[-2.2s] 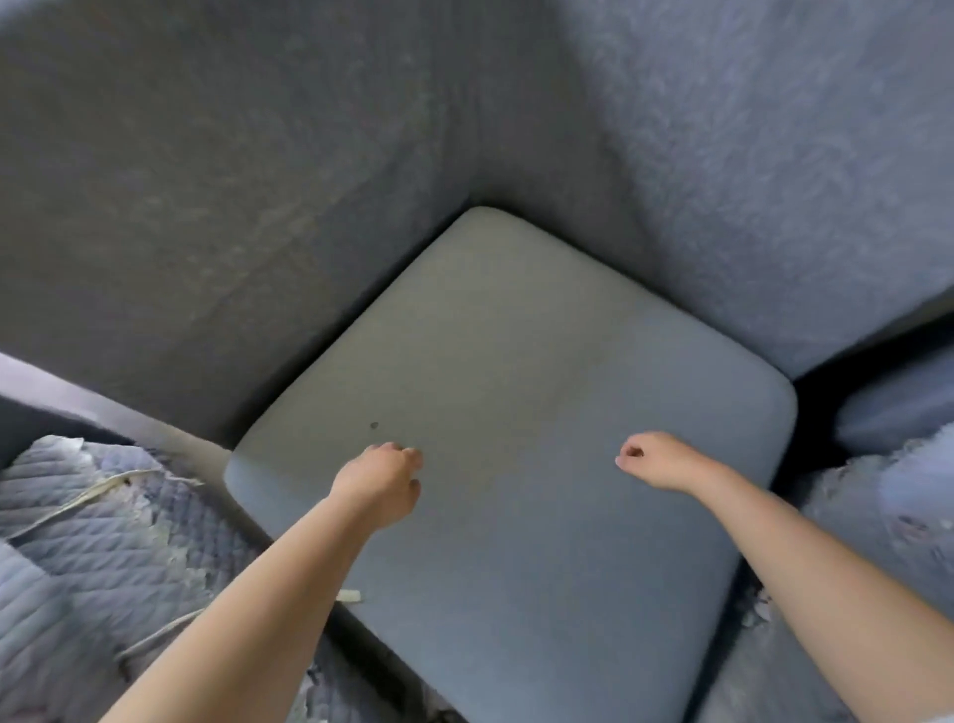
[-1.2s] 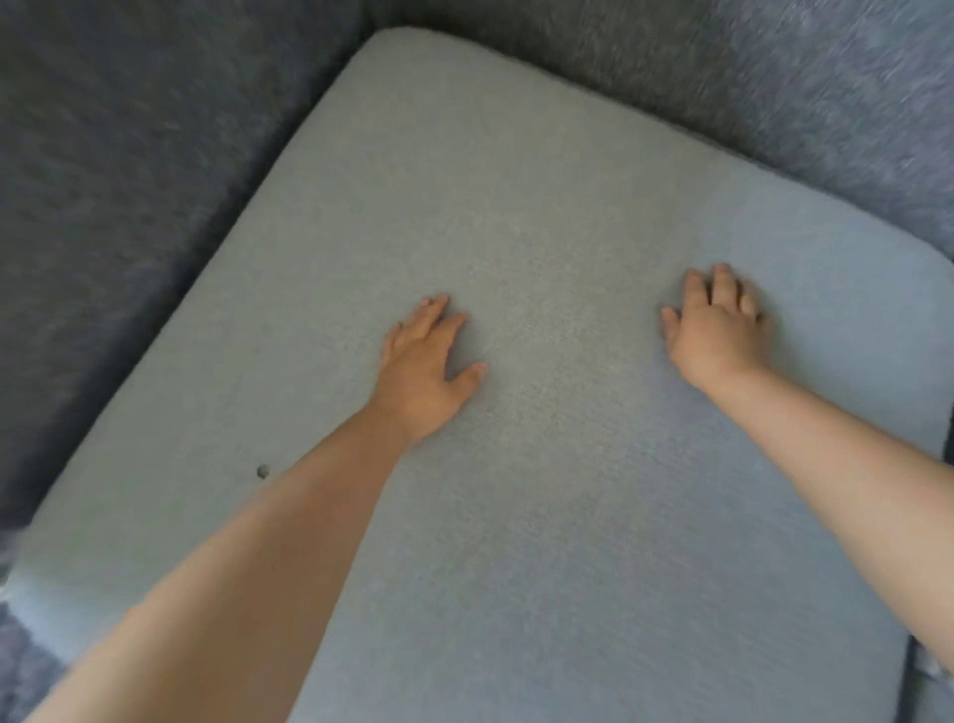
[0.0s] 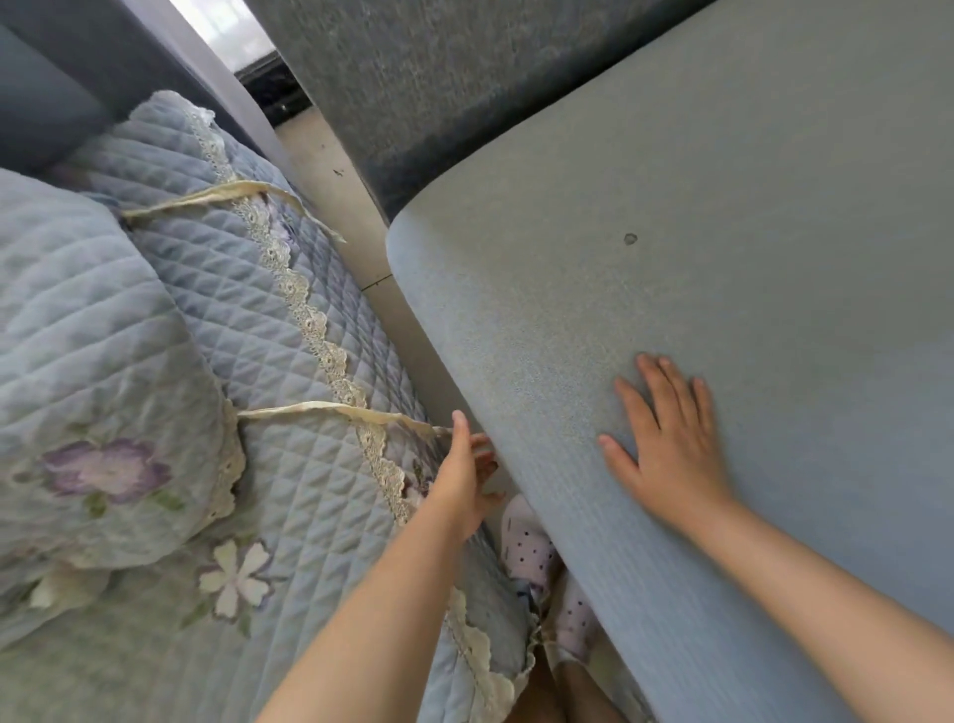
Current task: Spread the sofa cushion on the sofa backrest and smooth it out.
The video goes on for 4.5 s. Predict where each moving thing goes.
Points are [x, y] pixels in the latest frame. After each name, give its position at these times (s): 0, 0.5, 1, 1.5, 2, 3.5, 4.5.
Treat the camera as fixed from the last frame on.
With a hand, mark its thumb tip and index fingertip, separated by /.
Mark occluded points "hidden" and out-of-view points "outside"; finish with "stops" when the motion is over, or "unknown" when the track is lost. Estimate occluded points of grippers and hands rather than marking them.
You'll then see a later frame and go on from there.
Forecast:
blue-grey square seat cushion: [730, 350] [709, 354] [767, 369] outside hidden hidden hidden
grey quilted cushion cover with lace trim: [89, 388] [89, 388] [89, 388] [89, 388] [89, 388] outside outside
left hand: [471, 411]/[505, 439] [482, 394]/[512, 391] [474, 387]/[536, 390] unknown
right hand: [605, 429]/[624, 376] [604, 423]/[621, 375] [672, 419]/[688, 365] unknown

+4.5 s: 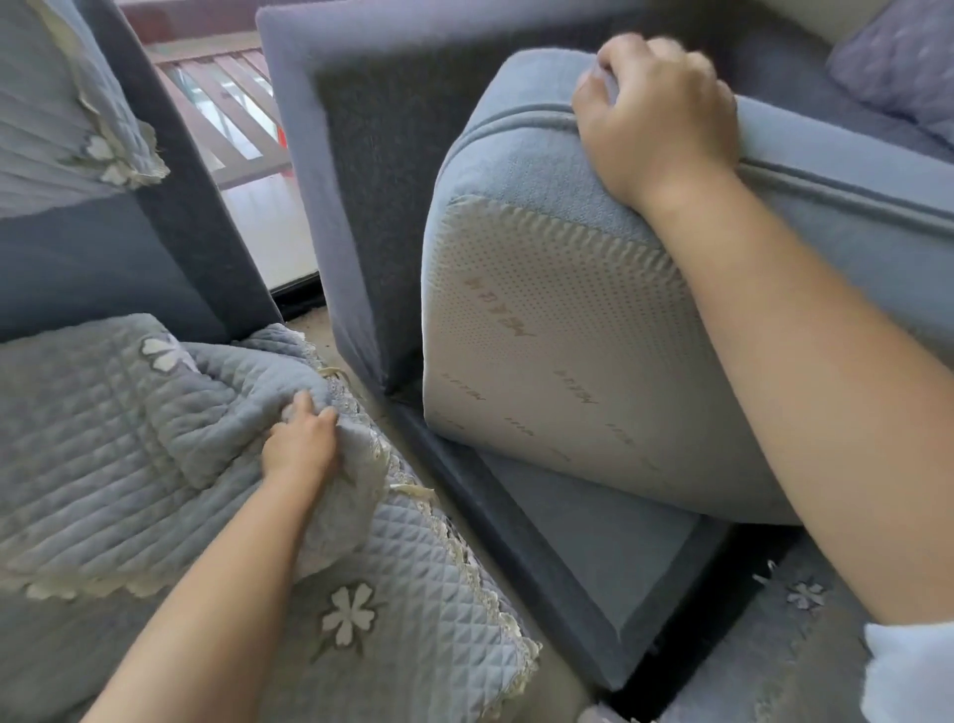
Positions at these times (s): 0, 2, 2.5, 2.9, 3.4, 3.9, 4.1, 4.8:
blue-grey square seat cushion: [671, 313] outside stops
grey quilted cushion cover with lace trim: [164, 462] hidden [683, 95] [697, 77] [727, 37] outside outside outside

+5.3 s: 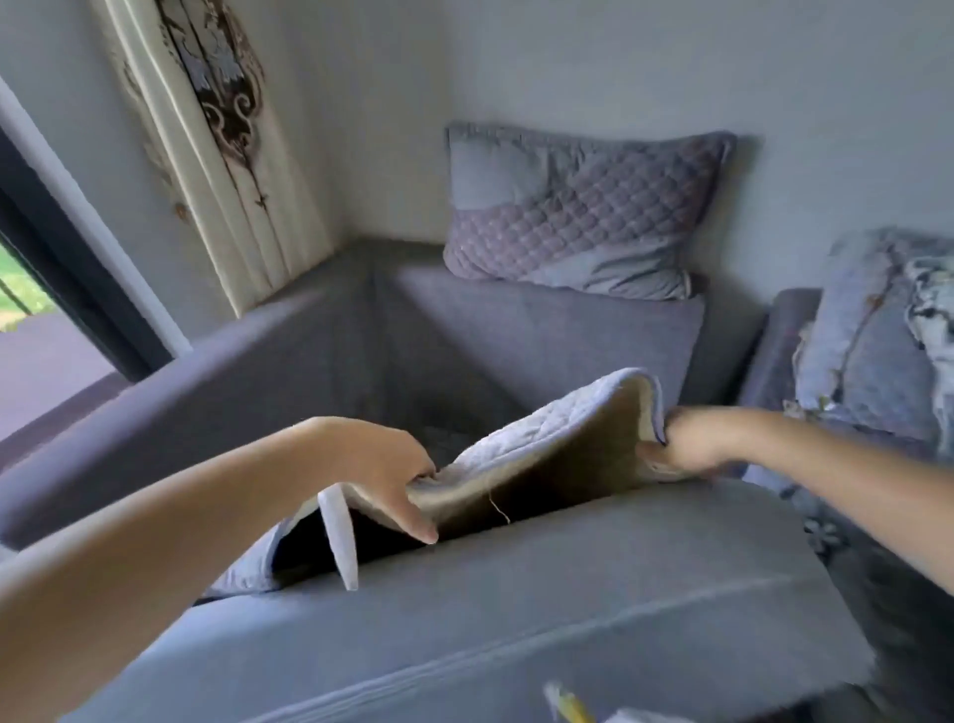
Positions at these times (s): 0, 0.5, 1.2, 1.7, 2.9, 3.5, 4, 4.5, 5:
blue-grey square seat cushion: [507, 619] [462, 596] [435, 548] [432, 581] [464, 602] [470, 556] [505, 552] [504, 539] [487, 534]
grey quilted cushion cover with lace trim: [499, 470] [511, 433] [448, 407] [502, 401] [523, 477] [499, 456] [506, 447] [495, 441] [501, 440]
left hand: [434, 538]/[413, 505] [426, 532]/[412, 494] [461, 523]/[436, 485] [464, 512]/[444, 480] [488, 529]/[418, 553] [490, 370]/[476, 387] [498, 379]/[475, 380] [492, 366]/[458, 389] [449, 387]/[428, 382]
right hand: [630, 437]/[638, 441] [599, 398]/[601, 420] [576, 309]/[582, 315] [769, 320]/[760, 315] [691, 359]/[686, 376] [673, 387]/[678, 389] [684, 382]/[658, 369] [660, 394]/[647, 379] [540, 369]/[532, 368]

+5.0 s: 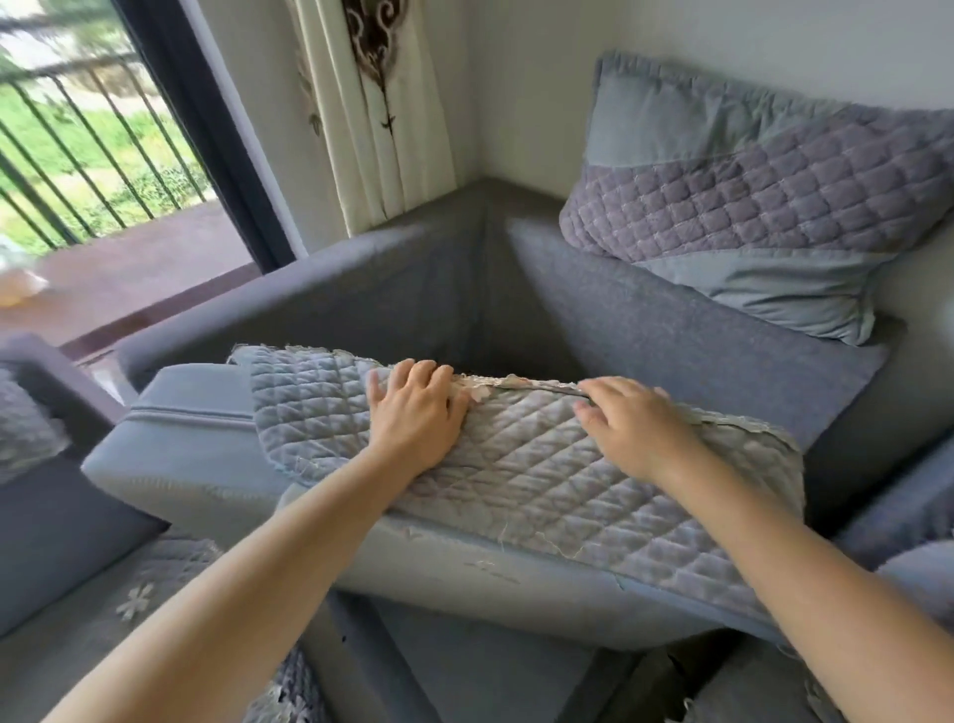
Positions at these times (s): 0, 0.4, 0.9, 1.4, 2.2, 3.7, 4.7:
blue-grey square seat cushion: [447, 552] [432, 530] [370, 498] [369, 480] [358, 476] [361, 503] [295, 487]
grey quilted cushion cover with lace trim: [507, 455] [490, 414] [439, 400] [461, 398] [465, 403] [387, 404] [332, 365]
left hand: [467, 379]/[457, 365] [315, 475]/[321, 431] [299, 394]/[292, 362] [314, 327]/[326, 315] [304, 322]/[316, 319] [206, 347]/[191, 339] [139, 363]/[154, 359]
right hand: [573, 393]/[576, 385] [438, 376]/[458, 337] [398, 355]/[423, 323] [403, 344]/[439, 379] [406, 363]/[439, 369] [408, 370]/[431, 370] [194, 420]/[305, 401]

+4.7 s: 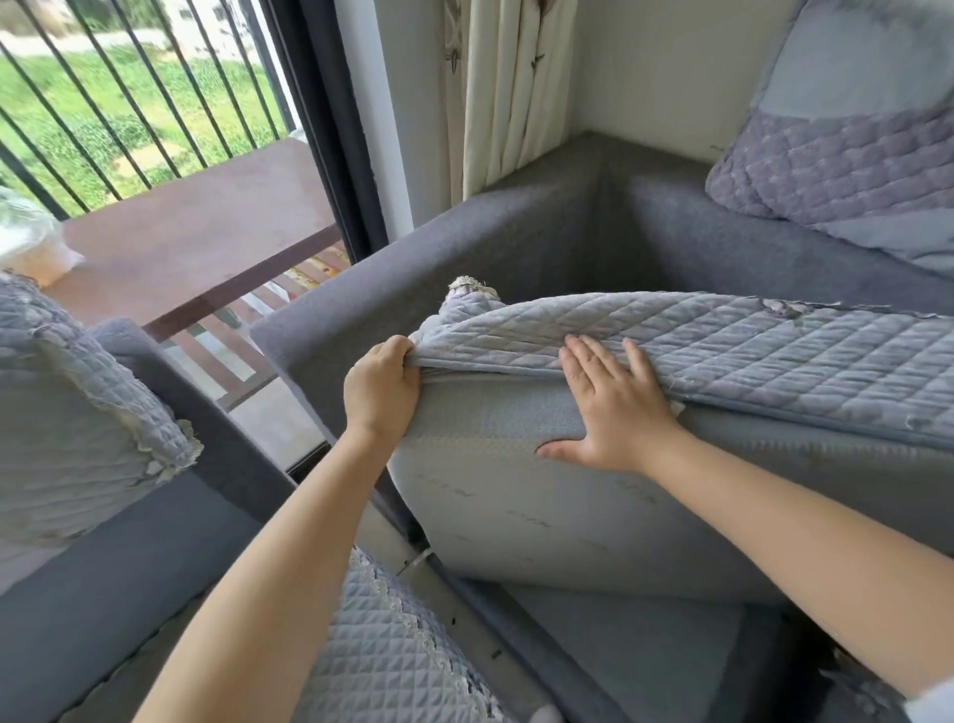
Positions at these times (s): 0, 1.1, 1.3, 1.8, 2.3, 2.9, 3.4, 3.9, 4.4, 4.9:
blue-grey square seat cushion: [656, 492] [653, 482] [649, 479] [661, 481] [669, 505] [626, 551] [623, 543] [616, 514] [607, 487] [618, 489]
grey quilted cushion cover with lace trim: [686, 350] [659, 352] [665, 355] [654, 352] [647, 384] [601, 473] [594, 459] [593, 416] [588, 391] [599, 385]
left hand: [401, 353]/[403, 347] [391, 368]/[403, 363] [374, 335]/[385, 350] [376, 402]/[394, 408] [374, 428]/[390, 430] [340, 483]/[351, 502] [362, 468]/[390, 465] [366, 511]/[376, 523] [368, 471]/[368, 459] [361, 550]/[383, 513]
right hand: [525, 420]/[581, 390] [576, 364]/[580, 371] [550, 392]/[579, 389] [564, 381]/[585, 378] [506, 490]/[545, 474] [483, 368]/[501, 381] [496, 357]/[530, 376] [519, 322]/[541, 336] [514, 300]/[538, 317] [513, 295]/[527, 297]

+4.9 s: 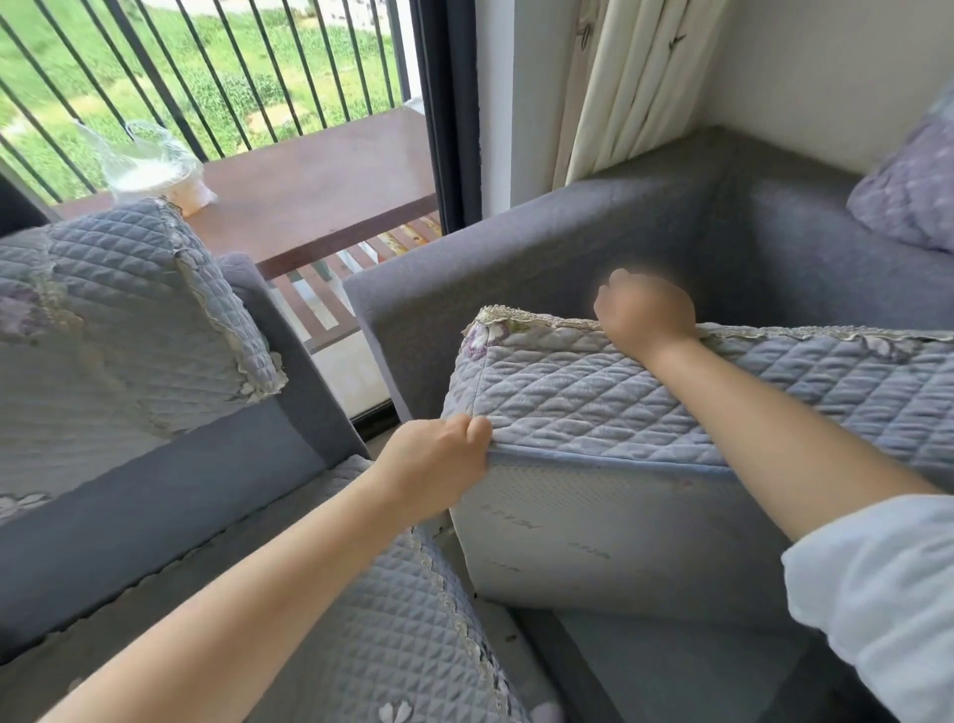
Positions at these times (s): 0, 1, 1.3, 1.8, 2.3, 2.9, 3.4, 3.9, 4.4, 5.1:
blue-grey square seat cushion: [686, 507] [775, 511] [820, 517] [830, 520] [870, 533] [681, 627] [554, 608] [656, 502] [660, 478] [600, 722]
grey quilted cushion cover with lace trim: [686, 395] [810, 400] [801, 403] [838, 398] [874, 409] [618, 409] [482, 258] [693, 186] [668, 252] [575, 417]
left hand: [416, 505]/[443, 476] [780, 379]/[728, 363] [929, 416]/[826, 385] [905, 497]/[857, 398] [863, 509]/[817, 391] [455, 656]/[431, 539] [253, 444]/[244, 387] [811, 7]/[742, 82] [710, 83]/[699, 122] [546, 162]/[534, 270]
right hand: [607, 287]/[620, 292] [924, 384]/[866, 332] outside outside outside outside [862, 287]/[852, 254] [900, 256]/[866, 309] [807, 428]/[838, 281] [792, 571]/[821, 421]

